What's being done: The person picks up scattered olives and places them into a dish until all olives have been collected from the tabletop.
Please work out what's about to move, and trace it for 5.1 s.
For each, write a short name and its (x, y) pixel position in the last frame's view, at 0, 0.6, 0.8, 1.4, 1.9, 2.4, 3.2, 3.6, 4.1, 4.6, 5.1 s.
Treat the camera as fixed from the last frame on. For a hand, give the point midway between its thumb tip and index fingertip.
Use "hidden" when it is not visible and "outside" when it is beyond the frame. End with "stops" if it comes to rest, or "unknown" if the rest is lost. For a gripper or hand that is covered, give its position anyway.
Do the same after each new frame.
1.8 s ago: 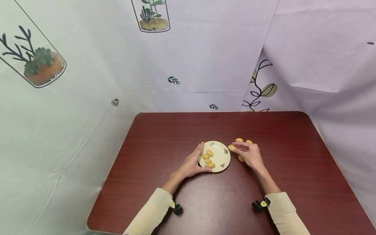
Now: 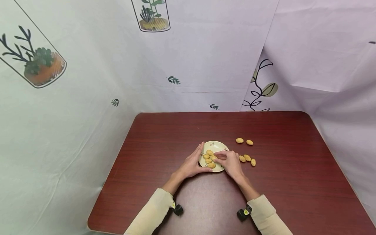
yellow olive: (240, 140) (240, 140) (240, 140) (240, 140) (240, 140) (240, 140) (239, 142) (239, 143) (237, 145) (232, 148) (226, 154)
right hand: (212, 159) (211, 158) (213, 156) (229, 147) (238, 141) (239, 140) (236, 141) (237, 142) (234, 145) (228, 147) (223, 154)

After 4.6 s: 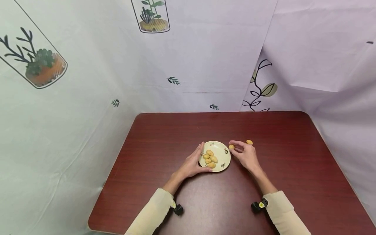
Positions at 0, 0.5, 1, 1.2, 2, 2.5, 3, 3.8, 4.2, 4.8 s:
yellow olive: (231, 148) (226, 154) (222, 159) (222, 160) (219, 162) stops
right hand: (228, 147) (223, 154) (218, 159) (217, 161) (216, 162) (216, 162) (219, 160) (237, 151) (242, 153) (245, 157)

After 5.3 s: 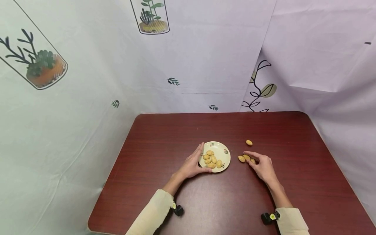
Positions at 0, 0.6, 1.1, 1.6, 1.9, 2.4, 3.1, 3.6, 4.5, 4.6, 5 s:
yellow olive: (247, 158) (247, 156) (244, 153) (233, 150) (226, 152) (219, 154) stops
right hand: (245, 158) (246, 156) (242, 154) (231, 151) (224, 152) (216, 155) (214, 155) (214, 154) (228, 152) (230, 153) (236, 157)

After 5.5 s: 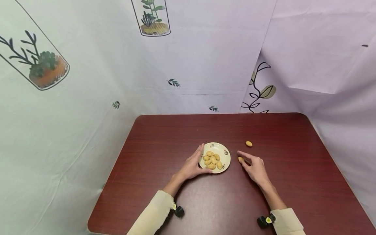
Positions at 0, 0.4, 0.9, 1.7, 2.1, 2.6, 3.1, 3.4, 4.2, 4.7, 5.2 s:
yellow olive: (241, 160) (240, 160) (240, 159) (229, 152) (225, 154) (222, 157) stops
right hand: (238, 158) (238, 160) (238, 159) (227, 153) (223, 154) (219, 157) (219, 157) (221, 155) (235, 152) (245, 154) (252, 161)

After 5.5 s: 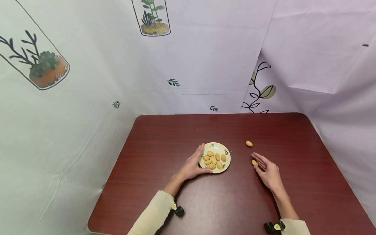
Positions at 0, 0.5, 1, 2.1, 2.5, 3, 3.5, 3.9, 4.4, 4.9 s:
yellow olive: (254, 163) (254, 163) (253, 161) (230, 148) (222, 148) (218, 152) stops
right hand: (253, 162) (252, 162) (252, 160) (227, 147) (220, 147) (216, 150) (219, 151) (221, 151) (225, 151) (236, 149)

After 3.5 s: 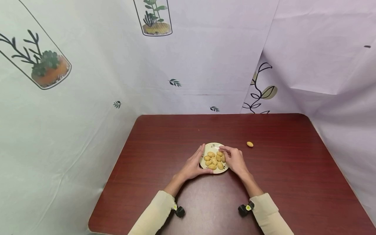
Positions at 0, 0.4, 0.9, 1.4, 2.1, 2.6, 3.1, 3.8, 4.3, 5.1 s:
yellow olive: (250, 144) (250, 144) (250, 144) (250, 144) (250, 144) (250, 144) (249, 145) (250, 143) (238, 141) (216, 147)
right hand: (220, 151) (222, 151) (226, 151) (237, 149) (251, 141) (248, 143) (247, 143) (248, 143) (236, 140) (213, 147)

